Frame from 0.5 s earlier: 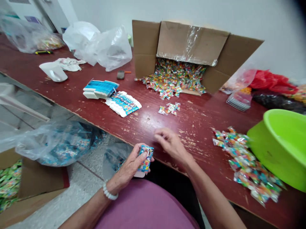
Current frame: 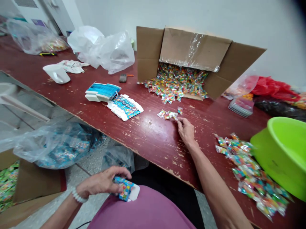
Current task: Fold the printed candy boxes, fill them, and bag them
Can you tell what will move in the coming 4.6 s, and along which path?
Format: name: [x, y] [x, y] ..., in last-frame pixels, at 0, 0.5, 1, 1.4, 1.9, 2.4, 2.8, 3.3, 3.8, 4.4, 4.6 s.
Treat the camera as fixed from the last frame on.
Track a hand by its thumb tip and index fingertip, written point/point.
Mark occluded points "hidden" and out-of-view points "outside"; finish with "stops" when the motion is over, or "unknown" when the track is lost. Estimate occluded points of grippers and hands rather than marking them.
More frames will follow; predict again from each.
blue printed candy box: [125, 189] [148, 161] [150, 164] [146, 169] [146, 172] [143, 169] [140, 169] [112, 168] hidden hidden hidden
blue printed candy box: hidden hidden hidden hidden hidden hidden hidden hidden hidden [135, 115] [151, 144]
small clear candy packet: [176, 118] [162, 146] [160, 156] hidden hidden hidden hidden hidden hidden hidden hidden
left hand: [126, 192]/[130, 180] [153, 163]/[147, 157] [156, 171]/[155, 158] [149, 154]/[155, 162] [150, 157]/[154, 157] [144, 149]/[153, 154] [143, 150]/[149, 155] [112, 155]/[116, 154] [117, 136]/[114, 128] [136, 121]/[129, 114] [149, 150]/[144, 137]
right hand: [178, 121]/[176, 120] [168, 142]/[169, 141] [163, 147]/[160, 149] [156, 154]/[155, 151] [149, 158]/[150, 151] [146, 160]/[145, 158] [145, 160]/[142, 159] [147, 158]/[149, 148] [149, 157]/[149, 152] [152, 153]/[152, 147] [157, 142]/[157, 140]

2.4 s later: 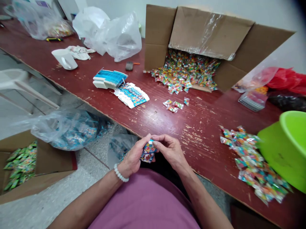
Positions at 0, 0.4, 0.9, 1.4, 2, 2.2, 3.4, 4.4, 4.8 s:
blue printed candy box: [149, 151] [145, 150] [119, 150] hidden hidden hidden hidden hidden hidden
blue printed candy box: hidden hidden hidden hidden [141, 102] [156, 129] [154, 149] [152, 143] [150, 150]
left hand: [150, 133]/[158, 139] [149, 134]/[154, 139] [118, 138]/[122, 139] [124, 121]/[121, 114] [142, 108]/[135, 101] [155, 135]/[150, 123] [160, 160]/[164, 155] [154, 140]/[151, 131] [154, 139]/[147, 131]
right hand: [152, 142]/[151, 141] [151, 142]/[148, 142] [152, 142]/[154, 134] [154, 141]/[153, 138] [157, 137]/[157, 133] [163, 127]/[162, 126] [160, 135]/[159, 123] [159, 132]/[157, 132] [157, 135]/[156, 135]

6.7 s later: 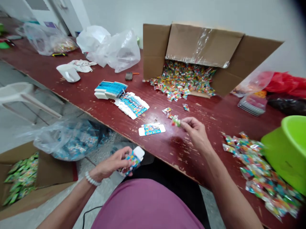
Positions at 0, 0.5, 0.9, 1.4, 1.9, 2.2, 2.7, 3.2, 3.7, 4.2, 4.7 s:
blue printed candy box: [131, 162] [146, 159] [143, 163] [145, 164] [143, 164] [140, 163] hidden hidden hidden hidden hidden
blue printed candy box: [152, 129] [152, 129] [152, 129] [152, 129] [152, 129] [152, 129] [152, 129] [153, 131] [152, 143] [151, 157] [153, 151]
left hand: [136, 166]/[134, 162] [152, 165]/[153, 157] [147, 149]/[150, 151] [145, 143]/[155, 147] [144, 144]/[154, 152] [144, 144]/[150, 144] [114, 148]/[118, 148] [149, 133]/[147, 124] [154, 145]/[148, 139] [164, 173]/[160, 168] [160, 156]/[157, 150]
right hand: [179, 123]/[179, 124] [155, 152]/[151, 151] [149, 155]/[149, 149] [149, 154]/[148, 152] [146, 154]/[148, 155] [142, 160]/[141, 152] [153, 153]/[153, 143] [155, 151]/[155, 145] [162, 141]/[162, 136] [157, 151]/[156, 136] [158, 146]/[156, 143]

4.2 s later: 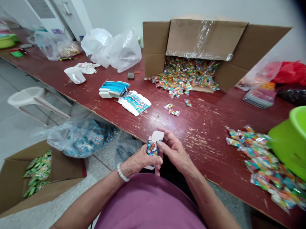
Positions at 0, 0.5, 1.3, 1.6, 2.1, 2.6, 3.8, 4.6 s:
blue printed candy box: [153, 148] [155, 143] [154, 155] [152, 155] [151, 153] [154, 146] [152, 141] [155, 150]
left hand: [165, 162]/[162, 159] [162, 148]/[159, 142] [157, 145]/[152, 137] [151, 138]/[159, 147] [149, 137]/[162, 148] [157, 140]/[158, 140] [154, 145]/[146, 140] [156, 138]/[162, 146]
right hand: [158, 142]/[158, 129] [159, 138]/[158, 136] [158, 140]/[159, 140] [158, 141]/[157, 145] [155, 141]/[156, 143] [169, 120]/[167, 120] [165, 139]/[161, 137] [162, 139]/[161, 134]

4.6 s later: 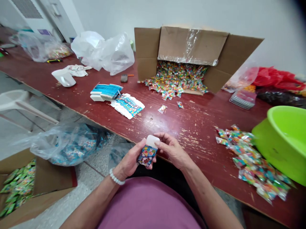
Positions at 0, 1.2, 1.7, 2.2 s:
blue printed candy box: [148, 153] [142, 156] [114, 154] hidden
left hand: [149, 141]/[156, 149] [143, 138]/[153, 152] [115, 141]/[123, 148] unknown
right hand: [155, 142]/[154, 136] [148, 144]/[146, 148] [148, 147]/[148, 136] [154, 146]/[153, 142]

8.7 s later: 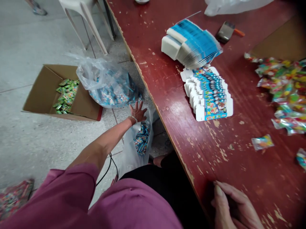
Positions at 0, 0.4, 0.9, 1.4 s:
left hand: [147, 118]/[148, 111] [136, 139]/[138, 133] [143, 144]/[145, 138] [137, 134]/[136, 128]

